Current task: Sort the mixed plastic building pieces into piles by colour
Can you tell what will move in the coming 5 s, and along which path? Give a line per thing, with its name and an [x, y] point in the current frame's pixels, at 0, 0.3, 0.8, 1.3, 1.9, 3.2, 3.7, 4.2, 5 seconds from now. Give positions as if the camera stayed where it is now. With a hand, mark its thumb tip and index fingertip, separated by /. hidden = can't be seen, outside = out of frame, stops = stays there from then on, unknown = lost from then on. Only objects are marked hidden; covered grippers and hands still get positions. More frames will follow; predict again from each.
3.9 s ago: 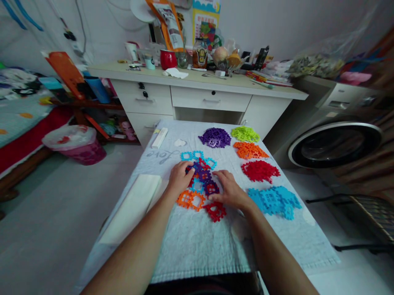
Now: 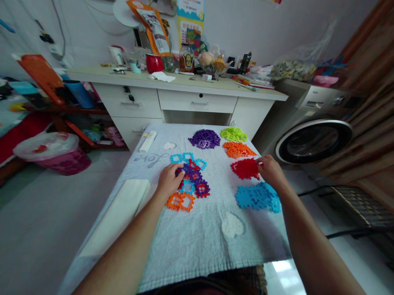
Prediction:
purple square piece: [201, 188] [201, 188] [203, 189] [205, 189] [210, 140] hidden hidden hidden hidden
light blue square frame piece: [201, 164] [201, 164] [201, 164] [201, 164] [201, 164] [202, 162] [231, 165] [266, 187] hidden
right hand: [260, 165]/[255, 164] [235, 169]/[231, 167] [204, 197]/[200, 184] [204, 195]/[204, 182] [209, 141]/[214, 134] [203, 168]/[204, 162] [235, 163]/[235, 164] [271, 187]/[270, 186] [213, 180]/[211, 177]

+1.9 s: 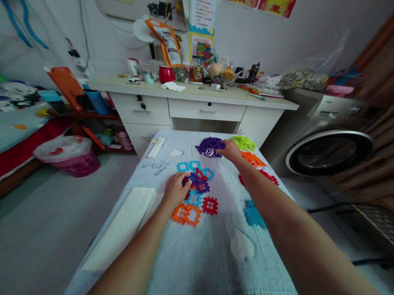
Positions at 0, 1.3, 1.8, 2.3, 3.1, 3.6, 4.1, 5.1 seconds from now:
light blue square frame piece: [208, 174] [209, 172] [241, 178] [281, 205] hidden hidden hidden hidden
red triangle piece: hidden hidden [202, 177] [202, 177] [202, 177] [202, 177] [207, 180] [240, 176]
purple square window piece: [202, 186] [202, 186] [202, 186] [202, 186] [202, 186] [205, 186] [210, 190] [210, 190]
right hand: [217, 150]/[222, 143] [211, 178]/[211, 171] [246, 175]/[245, 176] [285, 204]/[284, 203] [222, 193]/[219, 189] [203, 193]/[202, 181] [211, 187]/[208, 184] [245, 180]/[242, 178]

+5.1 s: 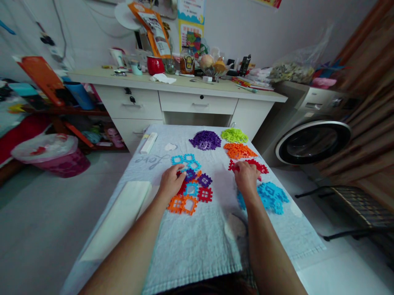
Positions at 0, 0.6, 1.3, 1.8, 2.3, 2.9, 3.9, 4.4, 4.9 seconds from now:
purple square window piece: [204, 180] [204, 180] [208, 174] [206, 153] [201, 147] hidden hidden hidden hidden
purple building piece: [190, 175] [190, 175] [190, 175] [190, 175] [190, 175] [190, 175] [188, 177] [199, 148] [200, 143]
left hand: [184, 172]/[185, 167] [184, 172]/[184, 167] [178, 169]/[179, 165] [180, 170]/[181, 166] [180, 170]/[182, 166] [179, 170]/[180, 165] [170, 165]/[174, 163] stops
right hand: [237, 169]/[235, 168] [222, 172]/[221, 169] [208, 178]/[207, 179] [210, 151]/[209, 156] [198, 145]/[199, 144] [198, 161]/[196, 159] [189, 178]/[191, 171] [201, 147]/[207, 148] [200, 138]/[204, 138]

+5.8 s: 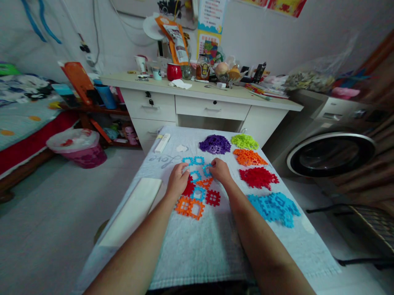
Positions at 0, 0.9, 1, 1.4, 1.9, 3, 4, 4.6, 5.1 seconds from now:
light blue building piece: [207, 170] [281, 195] [280, 197] hidden hidden hidden hidden hidden hidden
red square window piece: [213, 197] [213, 197] [213, 197] [213, 197] [212, 195] [247, 176] hidden hidden hidden
orange triangle piece: [206, 183] [206, 183] [206, 183] [206, 183] [206, 183] [206, 183] [206, 183] [207, 182] [251, 149]
light blue square frame piece: [199, 161] [199, 161] [199, 161] [199, 161] [199, 161] [200, 161] [205, 169] stops
left hand: [188, 170]/[189, 165] [191, 174]/[190, 168] [190, 174]/[190, 168] [192, 174]/[193, 169] [193, 174]/[194, 169] [202, 167]/[199, 162] [191, 177]/[193, 173] [191, 175]/[194, 172] [195, 179]/[196, 173]
right hand: [212, 169]/[211, 166] [285, 197]/[279, 195] [284, 197]/[279, 195] [254, 187]/[250, 184] [210, 200]/[210, 189] [251, 183]/[249, 172] [216, 190]/[212, 181] [212, 184]/[211, 184] [256, 150]/[255, 150]

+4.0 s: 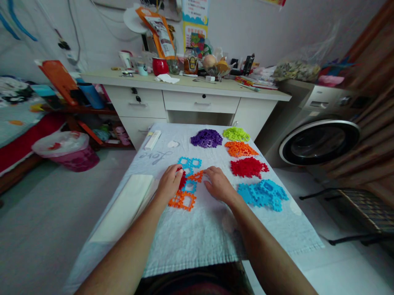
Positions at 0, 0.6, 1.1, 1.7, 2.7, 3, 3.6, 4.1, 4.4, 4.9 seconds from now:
orange triangle piece: [198, 176] [198, 175] [241, 140] hidden hidden hidden hidden hidden hidden hidden
light blue square frame piece: [196, 163] [196, 163] [196, 163] [196, 163] [193, 162] [196, 164] [255, 176] [264, 183] hidden hidden
orange square frame piece: [187, 202] [187, 202] [187, 202] [187, 202] [187, 202] [187, 202] [189, 197] [197, 185] stops
orange square window piece: [176, 199] [176, 199] [176, 199] [176, 199] [176, 199] [175, 204] [182, 195] [187, 188] [188, 188] [182, 190]
red toothed piece: [182, 181] [182, 181] [183, 180] [183, 180] [181, 180] [182, 183] [185, 177] [189, 178] [189, 178] [186, 176]
left hand: [181, 170]/[183, 167] [180, 169]/[183, 165] [184, 172]/[186, 167] [183, 174]/[186, 168] [181, 176]/[184, 168] [187, 199]/[186, 172] [185, 206]/[190, 176] [195, 190]/[194, 171] [195, 191]/[194, 172] [185, 199]/[186, 170]
right hand: [206, 182]/[202, 173] [202, 176]/[202, 177] [245, 141]/[244, 141] unknown

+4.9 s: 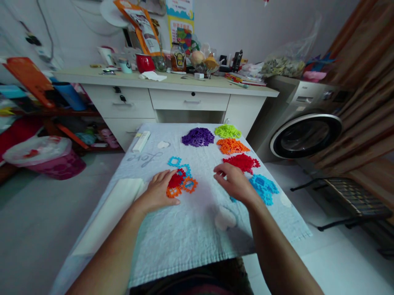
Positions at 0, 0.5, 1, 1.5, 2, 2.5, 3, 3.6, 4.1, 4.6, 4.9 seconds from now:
orange square frame piece: [190, 185] [190, 184] [207, 165] [224, 160] [236, 137] hidden hidden hidden hidden hidden hidden
red toothed piece: [177, 177] [177, 176] [180, 174] [180, 174] [180, 174] [180, 174] [182, 172] [194, 160] [241, 154] [244, 152] hidden
left hand: [176, 200]/[177, 171] [176, 194]/[176, 172] [181, 191]/[179, 170] [180, 191]/[179, 170] [181, 190]/[179, 170] [181, 191]/[179, 170] [177, 190]/[176, 171] [178, 188]/[178, 174] stops
right hand: [217, 175]/[214, 173] [188, 191]/[189, 179] [209, 170]/[205, 173] [228, 154]/[226, 158] [237, 138]/[238, 137] [234, 135]/[233, 135] [186, 177]/[184, 170] [198, 162]/[194, 161] [244, 155]/[244, 154] [245, 153]/[244, 150] [202, 167]/[201, 164]

